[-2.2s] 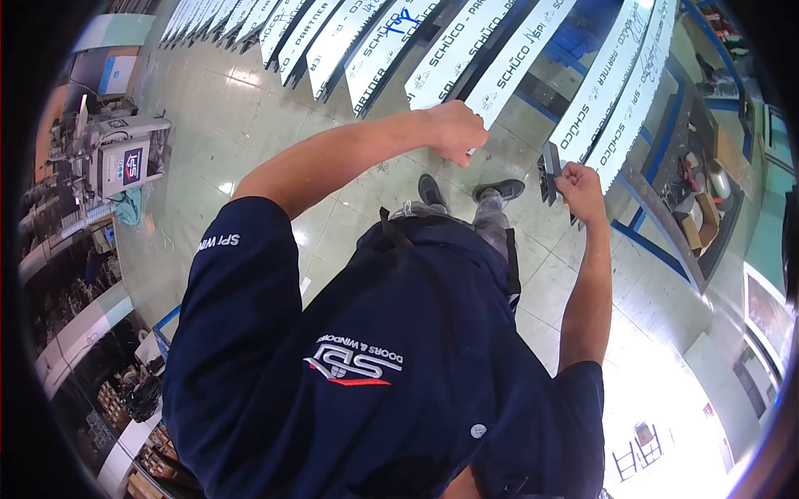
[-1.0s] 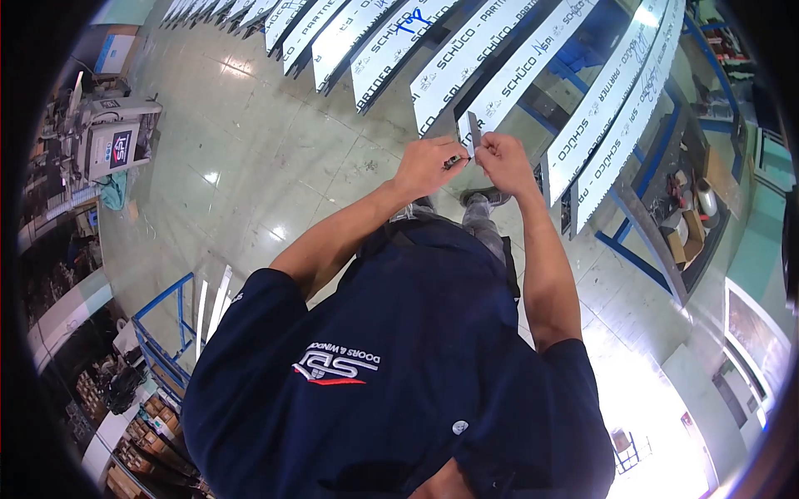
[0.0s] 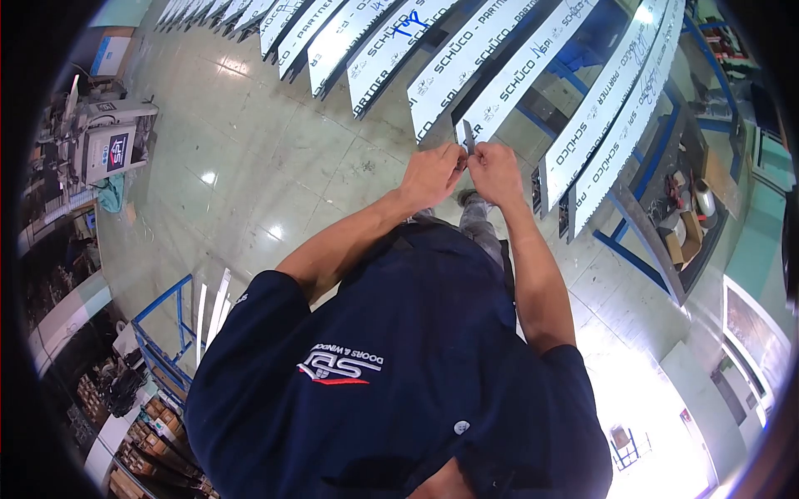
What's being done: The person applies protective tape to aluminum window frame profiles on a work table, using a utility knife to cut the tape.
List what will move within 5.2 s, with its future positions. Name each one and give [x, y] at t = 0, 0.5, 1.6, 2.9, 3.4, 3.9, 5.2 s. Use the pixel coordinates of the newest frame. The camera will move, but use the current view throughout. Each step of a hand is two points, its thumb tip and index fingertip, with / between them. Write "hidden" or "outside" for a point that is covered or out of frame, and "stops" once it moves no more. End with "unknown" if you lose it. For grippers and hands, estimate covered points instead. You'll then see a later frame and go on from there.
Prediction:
small metal ruler: [469, 137] [469, 139] [443, 116] [445, 115] [445, 115] [446, 116] [427, 108]
black marker pen: [459, 162] hidden hidden hidden [416, 136] hidden [409, 142]
left hand: [460, 164]/[457, 158] outside [407, 131]/[408, 128] [413, 135]/[412, 125] [409, 151]/[407, 146] [416, 145]/[416, 138] [416, 141]/[414, 136]
right hand: [473, 158]/[478, 163] [471, 161]/[477, 164] [444, 140]/[451, 144] [446, 138]/[450, 142] [445, 139]/[450, 143] [444, 139]/[451, 143] [429, 130]/[435, 135]

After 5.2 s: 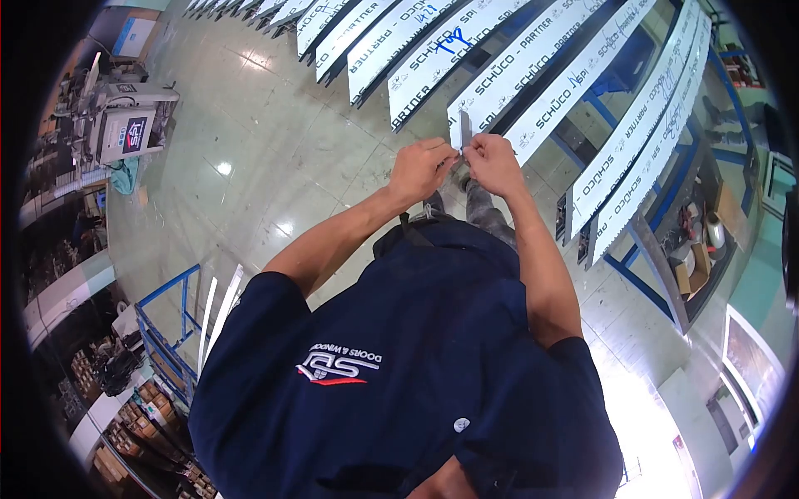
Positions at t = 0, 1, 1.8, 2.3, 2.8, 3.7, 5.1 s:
small metal ruler: [466, 128] [463, 128] [469, 115] [422, 115] [424, 102] [438, 98] [445, 97]
black marker pen: [447, 162] [452, 162] [348, 109] [378, 115] [392, 113] [390, 119] hidden
left hand: [454, 162]/[452, 156] [451, 163]/[450, 155] [341, 101]/[344, 113] [381, 132]/[379, 129] [383, 128]/[385, 125] [384, 133]/[379, 131] [381, 133]/[380, 131]
right hand: [467, 151]/[471, 157] [464, 148]/[468, 154] [470, 137]/[476, 144] [423, 136]/[431, 142] [427, 124]/[433, 131] [434, 118]/[437, 128] [439, 113]/[440, 124]

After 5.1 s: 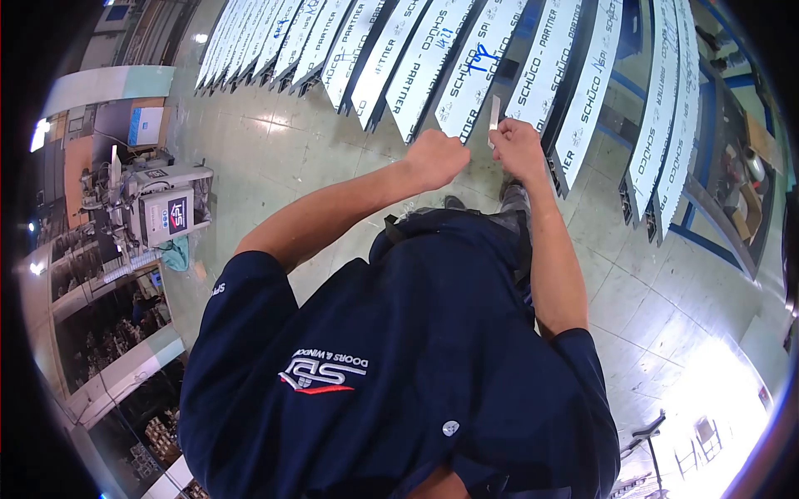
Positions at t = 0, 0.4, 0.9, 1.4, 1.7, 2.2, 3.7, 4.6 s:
small metal ruler: [494, 116] [498, 115] [468, 125] [450, 123] [449, 122] [450, 123] [446, 122] [448, 115]
black marker pen: hidden hidden [447, 155] [448, 147] [447, 148] hidden [406, 140] hidden
left hand: [445, 166]/[443, 164] [450, 154]/[447, 150] [454, 155]/[454, 148] [450, 155]/[446, 152] [450, 155]/[445, 153] [249, 4]/[257, 6] [408, 148]/[394, 146] [410, 150]/[398, 151]
right hand: [494, 134]/[498, 143] [497, 135]/[499, 144] [474, 145]/[479, 152] [459, 138]/[465, 144] [456, 139]/[464, 144] [456, 140]/[463, 144] [452, 140]/[458, 141] [456, 141]/[453, 141]

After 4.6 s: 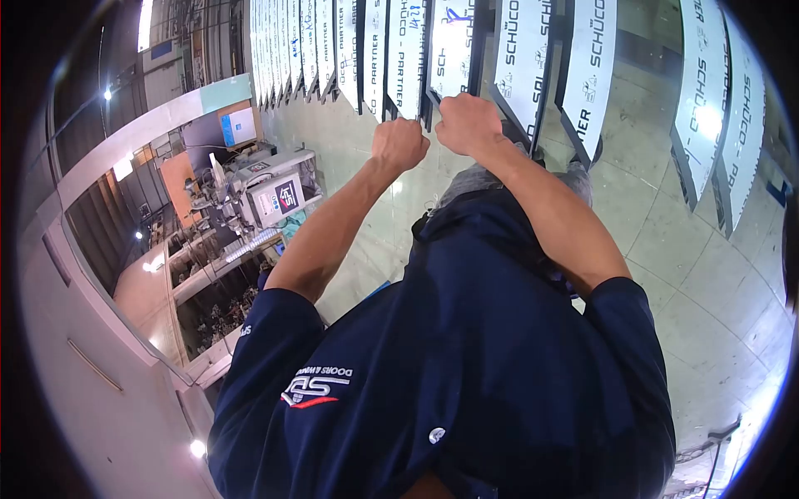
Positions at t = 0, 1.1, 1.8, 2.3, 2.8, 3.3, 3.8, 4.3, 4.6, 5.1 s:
small metal ruler: [436, 100] [436, 102] [434, 102] [403, 105] [399, 106] [397, 105] [401, 105] [386, 95] stops
black marker pen: hidden [415, 125] [409, 127] [405, 127] [390, 123] [388, 124] [366, 115] [365, 128] [366, 129] hidden
left hand: [418, 139]/[409, 141] [414, 136]/[407, 137] [411, 132]/[409, 124] [406, 132]/[401, 127] [399, 132]/[397, 125] [397, 132]/[393, 128] [370, 111]/[373, 108] [366, 119]/[370, 114] [369, 121]/[373, 116] [208, 110]/[213, 112]
right hand: [449, 125]/[452, 123] [446, 124]/[453, 120] [444, 122]/[455, 120] [410, 117]/[423, 119] [405, 119]/[416, 122] [403, 118]/[415, 120] [406, 121]/[417, 120] [392, 108]/[404, 108] stops

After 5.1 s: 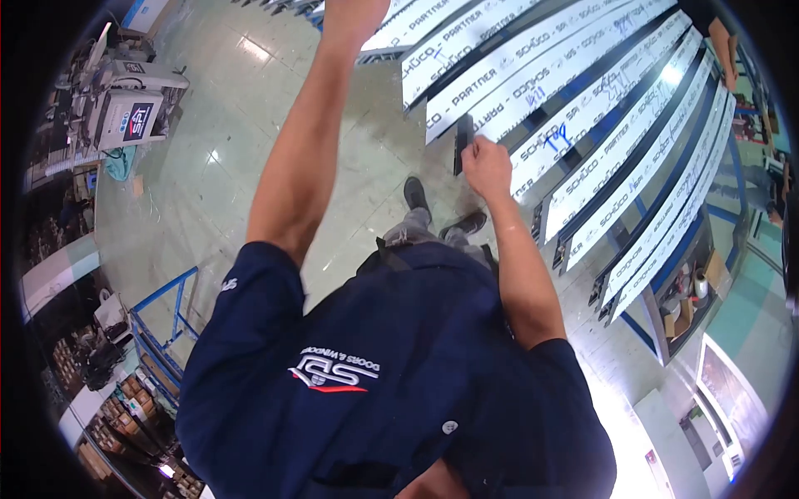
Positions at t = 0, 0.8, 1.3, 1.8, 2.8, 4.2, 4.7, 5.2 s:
small metal ruler: [471, 132] [452, 116] [456, 115] [458, 118] [453, 120] [438, 112] stops
black marker pen: hidden hidden hidden [423, 133] [412, 130] hidden [376, 109] hidden
left hand: outside [418, 139]/[419, 138] [423, 136]/[417, 131] [420, 140]/[421, 133] [425, 134]/[426, 122] outside [389, 105]/[388, 105] [399, 104]/[396, 105]
right hand: [469, 149]/[473, 153] [450, 134]/[454, 142] [452, 133]/[455, 140] [454, 134]/[456, 143] [451, 136]/[452, 145] [439, 128]/[444, 136] stops

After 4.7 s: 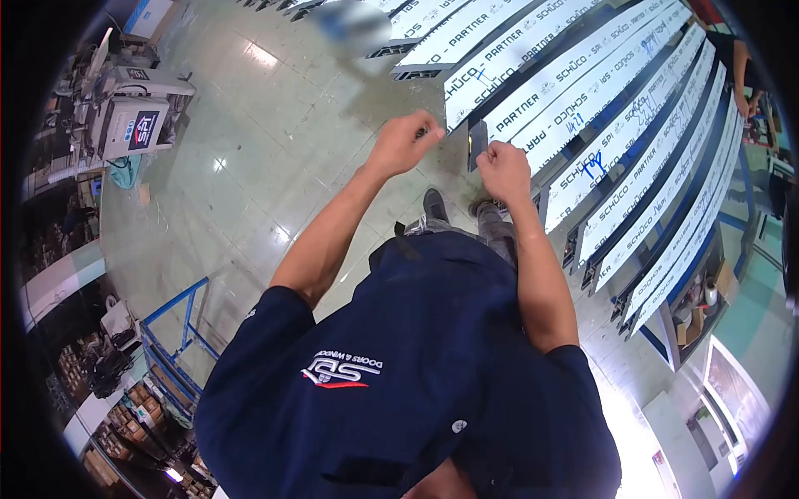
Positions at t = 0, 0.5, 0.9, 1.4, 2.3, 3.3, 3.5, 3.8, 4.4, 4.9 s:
black marker pen: [421, 133] hidden hidden hidden hidden [440, 120] [440, 118] [440, 114] [439, 106] [443, 118]
left hand: [435, 130]/[433, 130] [443, 129]/[440, 129] [443, 128]/[440, 124] [441, 128]/[439, 125] [447, 140]/[439, 138] [441, 135]/[440, 131] [439, 138]/[439, 134] [445, 140]/[444, 135] [449, 112]/[453, 100] [447, 133]/[446, 129]

